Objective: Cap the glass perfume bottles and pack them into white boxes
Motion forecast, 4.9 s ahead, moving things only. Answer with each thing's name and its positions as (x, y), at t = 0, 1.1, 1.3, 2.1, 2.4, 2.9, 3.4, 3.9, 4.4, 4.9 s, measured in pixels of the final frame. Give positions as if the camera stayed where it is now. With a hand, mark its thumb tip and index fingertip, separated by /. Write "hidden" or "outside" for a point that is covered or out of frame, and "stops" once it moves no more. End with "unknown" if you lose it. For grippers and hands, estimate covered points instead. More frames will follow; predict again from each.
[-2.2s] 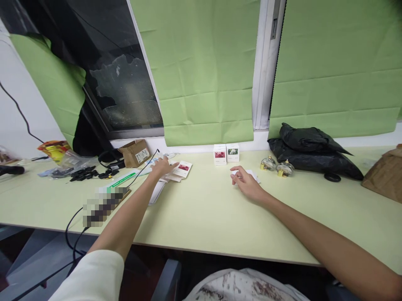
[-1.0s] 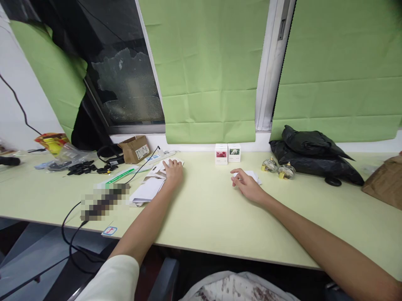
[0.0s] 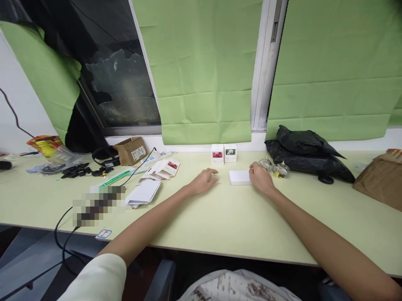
white cardboard insert: (239, 177) (235, 195) (235, 197) (219, 179) (213, 174) (208, 167) (202, 169) stops
round glass perfume bottle: hidden (226, 178) (225, 178) (238, 175) (238, 175) (236, 176) (228, 183) stops
gold bottle cap: hidden hidden hidden (246, 176) (246, 176) (244, 178) (238, 181) (230, 174) (231, 174) (241, 173)
left hand: (217, 179)/(218, 173) (236, 201)/(232, 195) (236, 205)/(234, 195) (219, 181)/(216, 174) (213, 174)/(212, 168) (211, 170)/(213, 163) (230, 190)/(226, 180) (231, 188)/(228, 180) (234, 187)/(230, 185) (234, 187)/(226, 186)
right hand: (252, 169)/(250, 168) (230, 185)/(229, 174) (228, 187)/(225, 172) (237, 181)/(240, 167) (237, 181)/(240, 167) (235, 184)/(236, 173) (237, 185)/(237, 181) (231, 177)/(226, 173) (228, 178)/(228, 178) (239, 174)/(238, 171)

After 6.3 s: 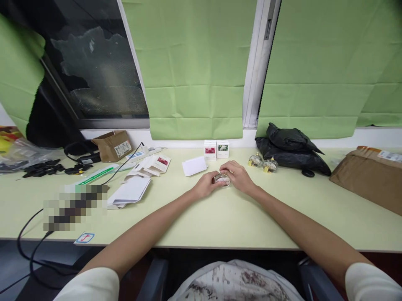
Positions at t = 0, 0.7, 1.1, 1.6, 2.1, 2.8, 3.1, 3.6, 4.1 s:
round glass perfume bottle: (222, 179) (222, 180) (222, 179) (218, 177) (220, 180) (246, 159) (248, 164) stops
left hand: (227, 183)/(223, 179) (227, 184)/(221, 182) (227, 183)/(221, 181) (223, 180)/(216, 179) (224, 183)/(219, 179) (213, 169)/(214, 171) (214, 171)/(215, 171) stops
right hand: (224, 170)/(221, 173) (240, 164)/(236, 164) (241, 175)/(237, 173) (233, 175)/(233, 167) (222, 173)/(222, 174) (248, 152)/(251, 154) (249, 157)/(252, 159) stops

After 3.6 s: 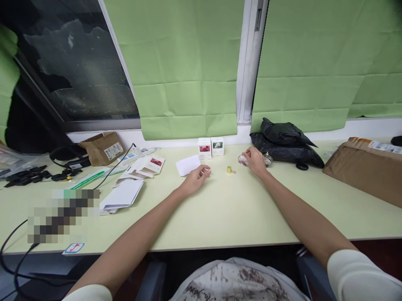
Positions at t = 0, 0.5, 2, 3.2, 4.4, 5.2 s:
gold bottle cap: (229, 170) (229, 170) (229, 170) (228, 168) (237, 163) (237, 163)
right hand: (244, 152)/(246, 154) (245, 152)/(246, 154) (232, 166)/(225, 164) (231, 169)/(229, 168) (244, 168)/(243, 167) (243, 166)/(242, 167)

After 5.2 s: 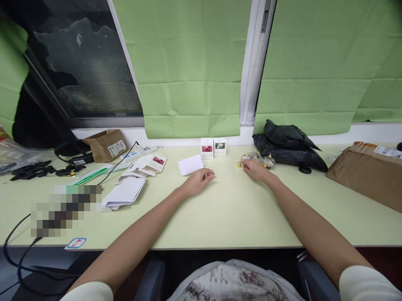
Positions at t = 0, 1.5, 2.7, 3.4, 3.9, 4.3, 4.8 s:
white cardboard insert: (190, 165) (190, 165) (213, 168) (214, 168) (214, 167) (216, 164) (215, 171)
left hand: (214, 175)/(215, 176) (215, 176)/(214, 177) (216, 173)/(207, 167) (212, 169)/(206, 161) (210, 166)/(209, 163) (216, 174)/(217, 166) (213, 169)/(214, 170)
right hand: (246, 168)/(244, 168) (245, 165)/(240, 166) (219, 174)/(219, 164) (221, 172)/(219, 166) (222, 168)/(222, 166) (218, 170)/(217, 164) (220, 168)/(218, 167)

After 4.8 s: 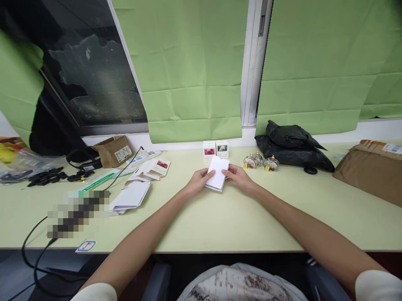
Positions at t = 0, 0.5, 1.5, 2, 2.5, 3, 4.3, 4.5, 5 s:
white cardboard insert: (217, 173) (215, 171) (218, 173) (216, 173) (217, 175) (216, 175) (141, 194) stops
left hand: (216, 171)/(217, 173) (212, 169)/(214, 174) (213, 171)/(215, 173) (214, 172)/(210, 174) (214, 173)/(211, 174) (218, 175)/(215, 171) (183, 198)/(180, 185) (197, 188)/(195, 178) (211, 157)/(209, 144)
right hand: (222, 171)/(221, 170) (225, 169)/(226, 164) (226, 169)/(226, 166) (223, 172)/(221, 168) (223, 173)/(221, 169) (223, 175)/(220, 171) (222, 176)/(221, 181) stops

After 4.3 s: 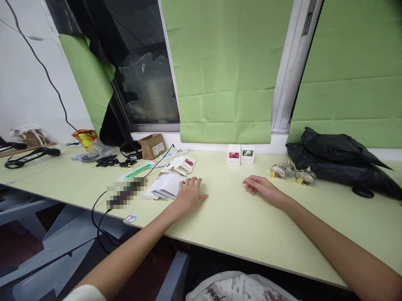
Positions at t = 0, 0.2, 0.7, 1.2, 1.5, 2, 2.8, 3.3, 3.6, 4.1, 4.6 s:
white perfume box with red flower print: (234, 156) (234, 156) (234, 156) (238, 159) (241, 179) (241, 185) (243, 182) (243, 181) (239, 178) stops
left hand: (206, 195)/(204, 182) (220, 188)/(219, 178) (236, 159)/(234, 146) (237, 163)/(236, 158) (241, 178)/(236, 170) (249, 195)/(243, 176) (250, 196)/(244, 173) (248, 193)/(242, 172) (245, 189)/(238, 170) (244, 188)/(237, 168) (244, 192)/(240, 170)
right hand: (247, 181)/(244, 185) (245, 182)/(245, 186) (246, 181)/(246, 186) (249, 178)/(248, 180) (250, 178)/(249, 168) (251, 177)/(249, 176) (249, 177)/(248, 180) (257, 174)/(252, 166) (258, 178)/(245, 172) (251, 180)/(245, 178) (250, 178)/(251, 185)

